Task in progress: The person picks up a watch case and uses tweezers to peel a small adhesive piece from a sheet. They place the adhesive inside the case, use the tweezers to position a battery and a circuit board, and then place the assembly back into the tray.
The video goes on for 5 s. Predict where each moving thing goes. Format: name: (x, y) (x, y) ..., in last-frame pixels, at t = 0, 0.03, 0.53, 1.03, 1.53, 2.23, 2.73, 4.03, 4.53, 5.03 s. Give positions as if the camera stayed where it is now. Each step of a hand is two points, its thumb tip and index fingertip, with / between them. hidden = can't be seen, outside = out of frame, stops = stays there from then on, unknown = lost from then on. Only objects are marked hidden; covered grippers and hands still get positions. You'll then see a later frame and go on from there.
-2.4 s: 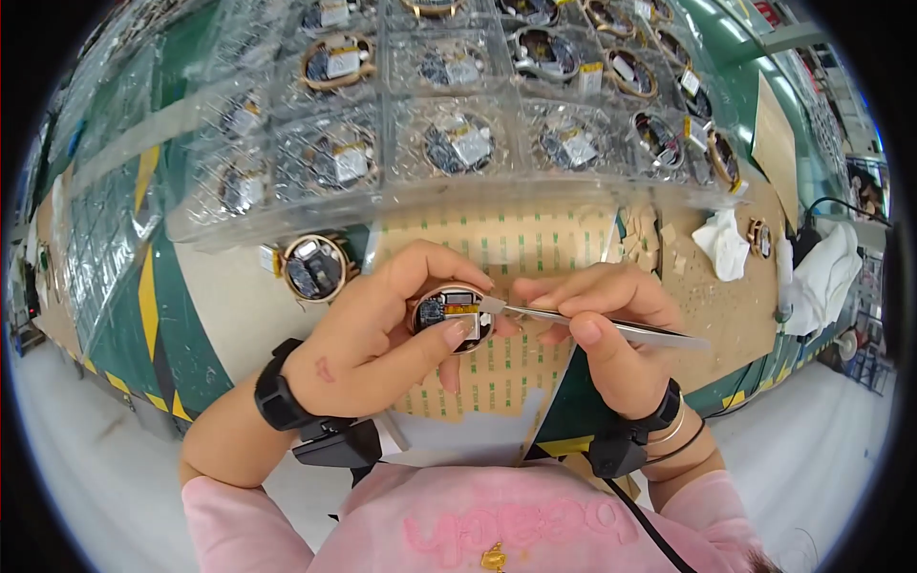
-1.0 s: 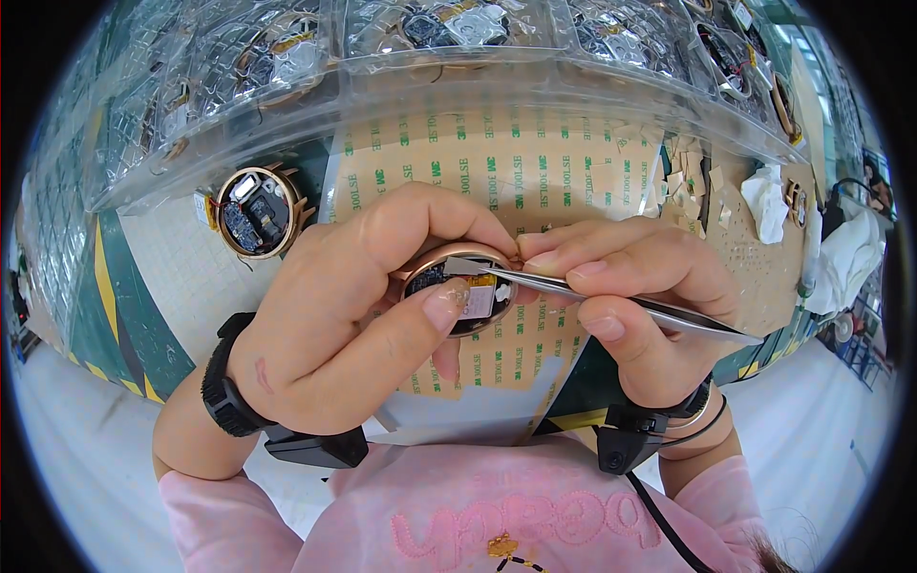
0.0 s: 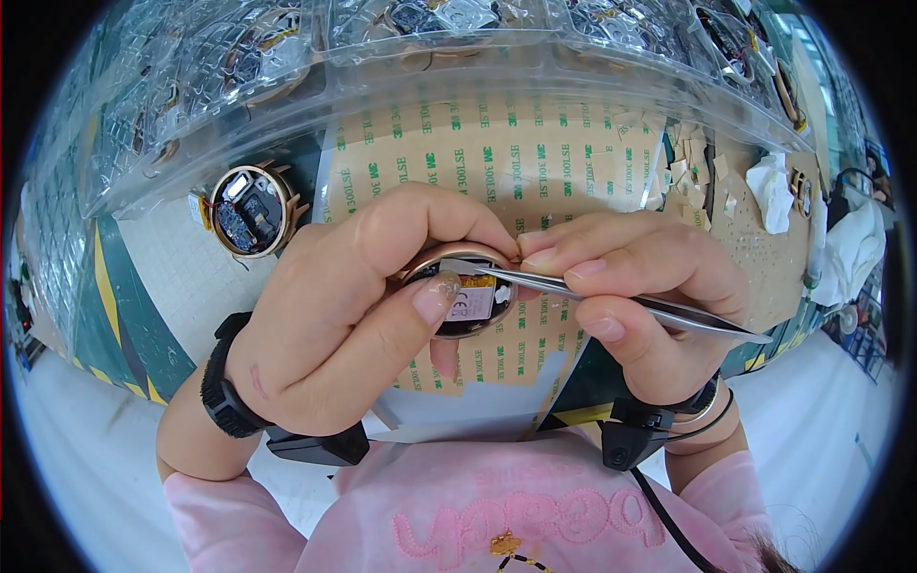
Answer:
metal tweezers: (628, 302) (627, 303) (618, 318) (608, 378) (634, 403) (632, 450) (593, 451) (595, 454) (604, 469) (639, 559)
rose-gold watch case with silver battery: (458, 291) (458, 291) (459, 289) (460, 272) (454, 247) (460, 225) (453, 209) (455, 195) (458, 200) (471, 223)
small gray adhesive piece: (460, 266) (460, 267) (457, 265) (451, 272) (471, 297) (468, 346) (446, 333) (458, 354) (450, 364) (458, 462)
left hand: (436, 291)/(474, 250) (436, 290)/(474, 245) (440, 283)/(479, 237) (428, 303)/(483, 252) (449, 342)/(499, 264) (447, 383)/(499, 305) (408, 353)/(478, 300) (430, 392)/(482, 304) (431, 415)/(485, 310) (417, 492)/(522, 415)
right hand: (577, 327)/(586, 284) (577, 327)/(586, 284) (561, 347)/(578, 295) (539, 368)/(573, 336) (566, 379)/(587, 374) (556, 421)/(573, 431) (527, 412)/(543, 429) (542, 422)/(552, 427) (542, 432)/(552, 448) (554, 535)/(579, 560)

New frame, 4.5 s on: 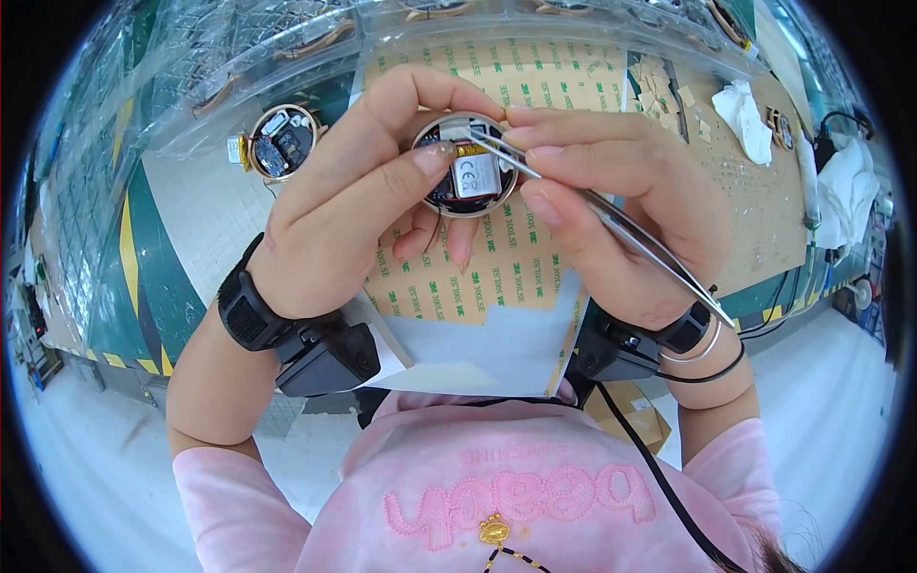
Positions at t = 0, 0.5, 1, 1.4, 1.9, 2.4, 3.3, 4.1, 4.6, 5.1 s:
metal tweezers: (609, 215) (683, 250) hidden hidden hidden hidden hidden (658, 166) (638, 174) (628, 145)
rose-gold watch case with silver battery: (464, 165) (477, 177) (465, 154) (373, 65) outside outside outside outside outside hidden
dark watch case with circuit board: hidden outside outside outside outside outside (373, 28) (457, 189) (452, 196) (448, 201)
small yellow film: hidden hidden hidden hidden hidden hidden hidden (461, 113) (467, 143) (466, 164)
left hand: (442, 148)/(478, 111) (429, 143)/(501, 93) (754, 196)/outside unknown
right hand: (542, 195)/(546, 168) (569, 210)/(593, 174) unknown

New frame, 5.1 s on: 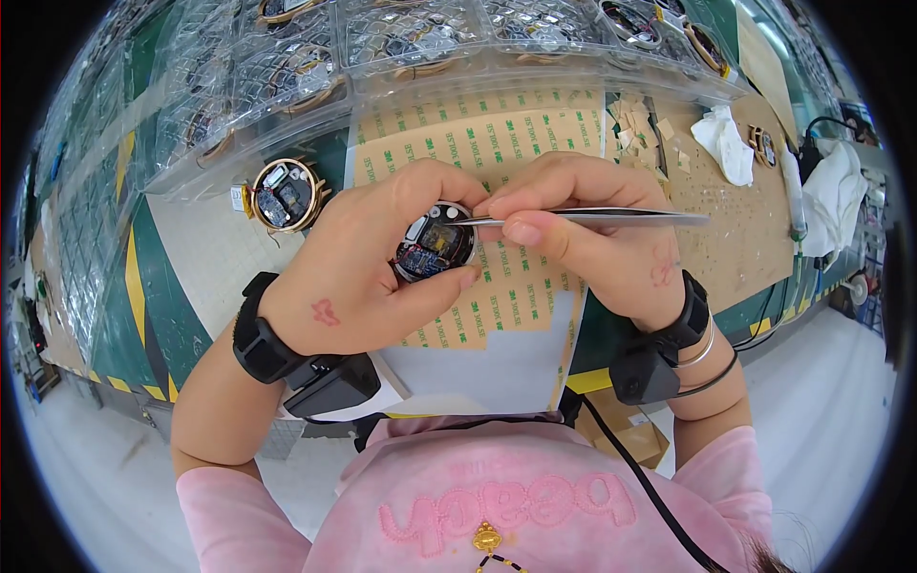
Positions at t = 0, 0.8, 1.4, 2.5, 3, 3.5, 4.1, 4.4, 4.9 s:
metal tweezers: (580, 218) (570, 235) (566, 221) (559, 238) (556, 255) (559, 272) (566, 251) (568, 255) (607, 244)
dark watch case with circuit board: (437, 241) (436, 246) (436, 251) (441, 263) (437, 256) (438, 266) (441, 279) (440, 279) (442, 262)
small yellow film: (440, 239) (434, 248) (433, 260) (430, 274) (430, 266) (433, 274) (437, 286) (442, 298) (489, 309)
left hand: (461, 277)/(474, 204) (450, 279)/(467, 210) (447, 294)/(472, 226) (452, 311)/(464, 250) (450, 305)/(462, 246) unknown
right hand: (512, 236)/(498, 215) (500, 250)/(488, 225) (502, 234)/(491, 224) (499, 259)/(487, 248) (499, 291)/(490, 280) (502, 283)/(494, 252) (512, 280)/(501, 264) (514, 285)/(506, 277) (593, 248)/(567, 256)

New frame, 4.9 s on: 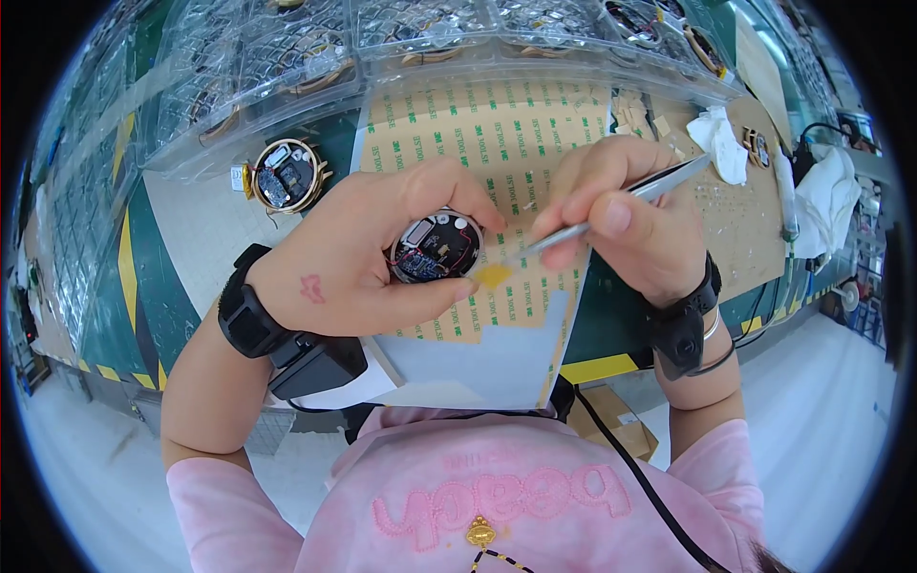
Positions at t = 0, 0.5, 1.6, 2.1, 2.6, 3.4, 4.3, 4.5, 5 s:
metal tweezers: (609, 209) (777, 246) (809, 439) (851, 434) (879, 328) (874, 333) hidden hidden (767, 248)
dark watch case with circuit board: (436, 248) (422, 228) (271, 160) (276, 181) stops
dark watch case with circuit board: hidden outside outside outside outside outside (539, 194) (518, 197) (484, 166)
small yellow film: (493, 274) (676, 202) (771, 394) (833, 432) hidden hidden hidden hidden hidden
left hand: (457, 288)/(487, 228) (486, 324)/(517, 240) unknown
right hand: (597, 210)/(570, 223) (752, 212)/(727, 198) (818, 419)/(812, 385) (865, 420)/(863, 387) unknown

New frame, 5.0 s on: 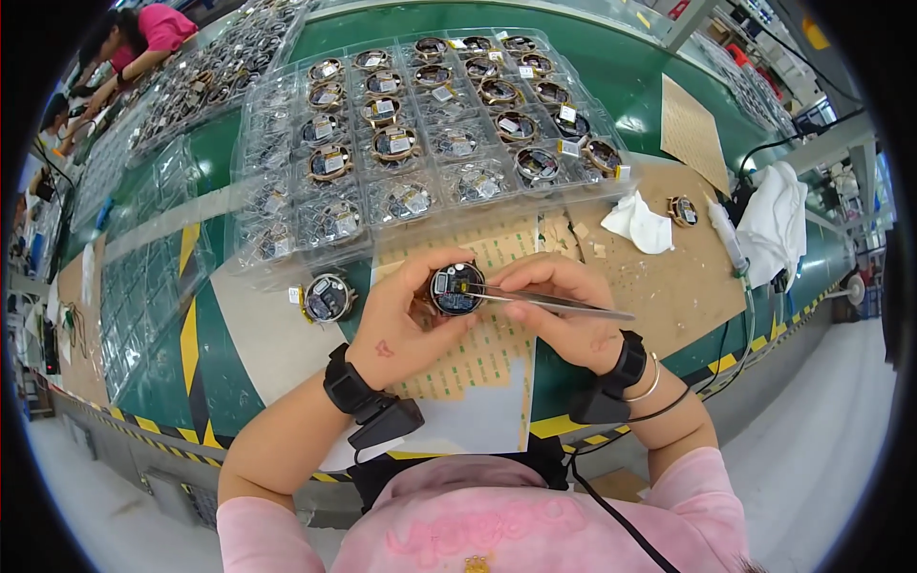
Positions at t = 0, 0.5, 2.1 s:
dark watch case with circuit board: (457, 288) (460, 297) (463, 312)
left hand: (466, 322)/(464, 255) (472, 314)/(477, 264) (477, 326)/(485, 278)

